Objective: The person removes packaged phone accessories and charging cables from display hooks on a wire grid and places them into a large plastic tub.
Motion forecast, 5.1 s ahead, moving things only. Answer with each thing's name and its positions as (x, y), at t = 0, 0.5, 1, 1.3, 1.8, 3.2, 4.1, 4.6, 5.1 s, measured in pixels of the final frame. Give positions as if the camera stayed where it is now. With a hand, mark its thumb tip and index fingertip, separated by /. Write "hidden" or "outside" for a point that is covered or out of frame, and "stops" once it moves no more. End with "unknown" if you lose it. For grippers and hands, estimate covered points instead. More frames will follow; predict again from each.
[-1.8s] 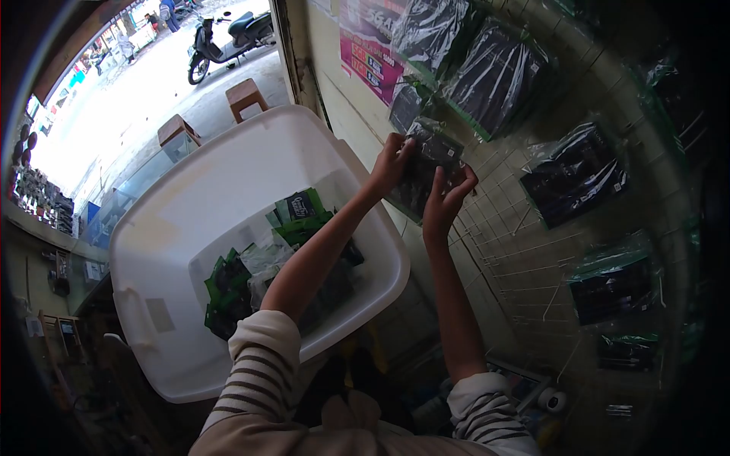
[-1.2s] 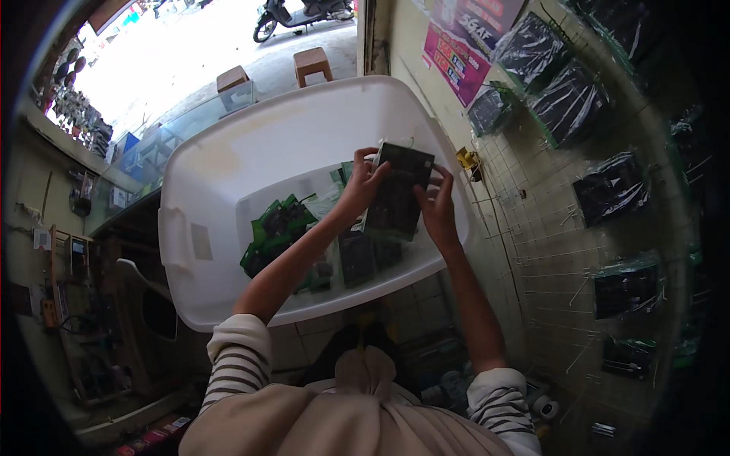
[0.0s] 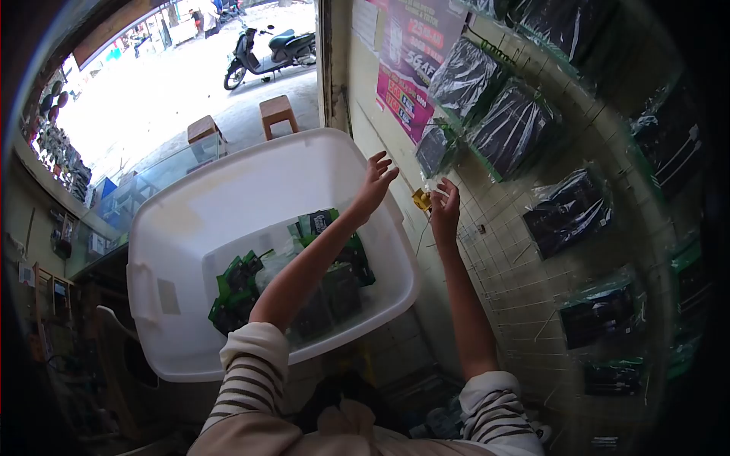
stack of black-green accessory packs in plastic: (435, 148) (435, 148) (424, 158) (416, 155) (389, 157) (338, 294) stops
stack of black-green accessory packs in plastic: hidden hidden hidden hidden (440, 144) (440, 144) (440, 144) (430, 150) (407, 153)
left hand: (397, 167)/(385, 153) (415, 152)/(414, 128) (418, 147)/(413, 135) (408, 140)/(406, 139) (363, 147)/(359, 131) (261, 265)/(260, 250) (419, 149)/(425, 129) (422, 144)/(417, 136) (398, 151)/(396, 150)
right hand: (432, 192)/(440, 179) (434, 171)/(450, 159) (426, 160)/(443, 153) (413, 157)/(428, 149) (390, 169)/(411, 154) (265, 279)/(263, 268) (437, 170)/(455, 160) (434, 162)/(450, 157) (412, 159)/(427, 151)

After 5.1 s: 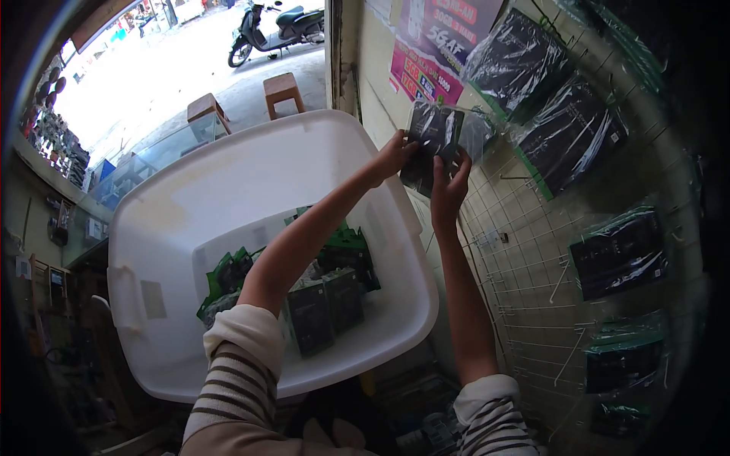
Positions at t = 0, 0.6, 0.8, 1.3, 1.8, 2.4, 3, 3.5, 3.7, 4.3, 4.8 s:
stack of black-green accessory packs in plastic: (432, 148) (355, 182) (275, 234) (250, 311) (267, 322) (309, 312) stops
stack of black-green accessory packs in plastic: (477, 135) (477, 135) (477, 135) (477, 135) (477, 135) (477, 135) (477, 135) (466, 143) (463, 140) (452, 141) (443, 148)
left hand: (419, 143)/(416, 141) (298, 221)/(285, 186) (203, 290)/(167, 259) (219, 331)/(194, 303) (230, 321)/(222, 299) (426, 167)/(425, 147) (459, 142)/(454, 125) (458, 140)/(445, 127) (454, 135)/(439, 129) (433, 125)/(421, 107) (436, 101)/(437, 97)
right hand: (439, 157)/(458, 147) (354, 234)/(392, 203) (242, 297)/(267, 253) (229, 324)/(237, 310) (240, 318)/(238, 306) (467, 223)/(474, 204) (470, 144)/(484, 149) (486, 150)/(485, 150) (490, 146)/(484, 145) (459, 138)/(479, 137) (448, 147)/(468, 136)

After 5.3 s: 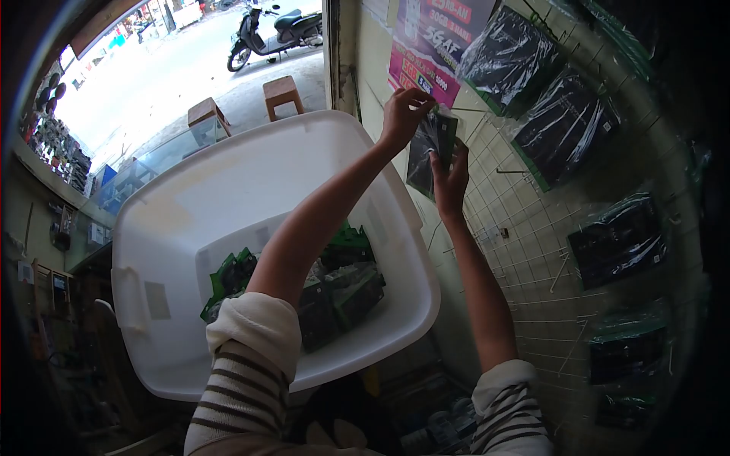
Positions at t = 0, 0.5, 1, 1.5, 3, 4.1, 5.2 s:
stack of black-green accessory packs in plastic: (431, 153) (430, 161) (219, 281) (234, 329) hidden hidden hidden
stack of black charging cable packs: (625, 409) (625, 409) (625, 409) (625, 409) (625, 409) (612, 438) (492, 430)
left hand: (431, 103)/(430, 97) (410, 138)/(396, 103) (214, 317)/(180, 250) (226, 342)/(205, 317) outside/(544, 452) (624, 440)/(642, 416) (492, 431)/(498, 399)
right hand: (434, 153)/(452, 138) (434, 172)/(455, 151) (230, 277)/(249, 244) (236, 320)/(243, 305) outside unknown

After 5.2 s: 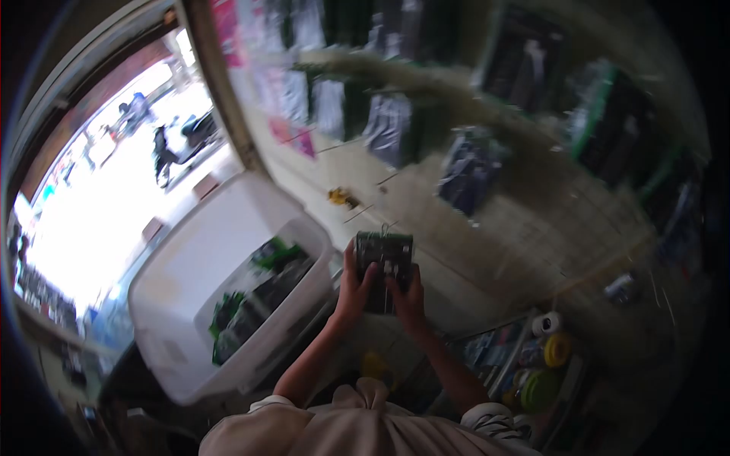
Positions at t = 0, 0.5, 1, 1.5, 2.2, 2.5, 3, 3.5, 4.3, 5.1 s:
stack of black charging cable packs: (383, 271) (223, 294) (247, 329) (236, 297) hidden hidden hidden hidden hidden hidden
stack of plastic-wrapped charging cable packs: (469, 172) (469, 172) (469, 172) (469, 172) (469, 172) (472, 176) (467, 183) (435, 196) (292, 265) (249, 319)
left hand: (374, 265)/(353, 239) (229, 308)/(199, 297) (253, 333)/(226, 332) (253, 280)/(250, 269) (457, 163)/(445, 132) (459, 165)/(455, 143) (451, 169)/(446, 146) (414, 183)/(400, 153) (289, 281)/(270, 264) (247, 318)/(229, 320)
right hand: (384, 281)/(398, 267) (228, 285)/(236, 280) (249, 326)/(257, 319) (265, 272)/(261, 264) (483, 179)/(515, 165) (483, 176)/(511, 161) (479, 179)/(504, 165) (457, 197)/(487, 180) (301, 251)/(309, 231) (259, 314)/(258, 303)

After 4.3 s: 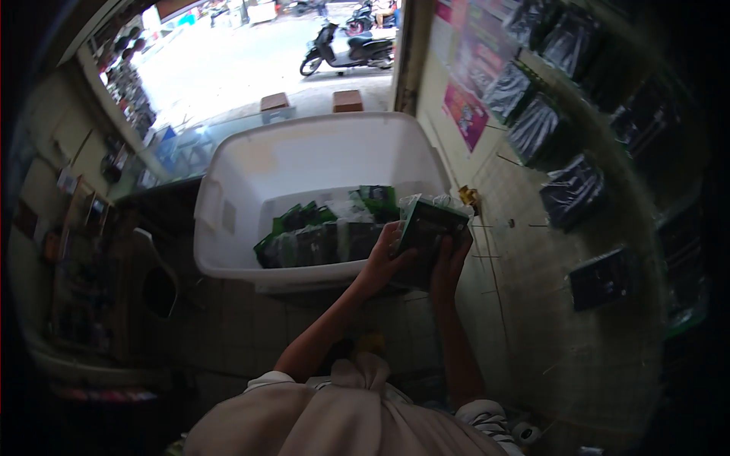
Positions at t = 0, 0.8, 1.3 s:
stack of plastic-wrapped charging cable packs: (428, 242) (325, 244) (347, 234)
left hand: (414, 253)/(406, 225) (324, 242)/(304, 231) (348, 230)/(345, 219)
right hand: (446, 238)/(461, 224) (337, 246)/(342, 236) (357, 228)/(359, 213)

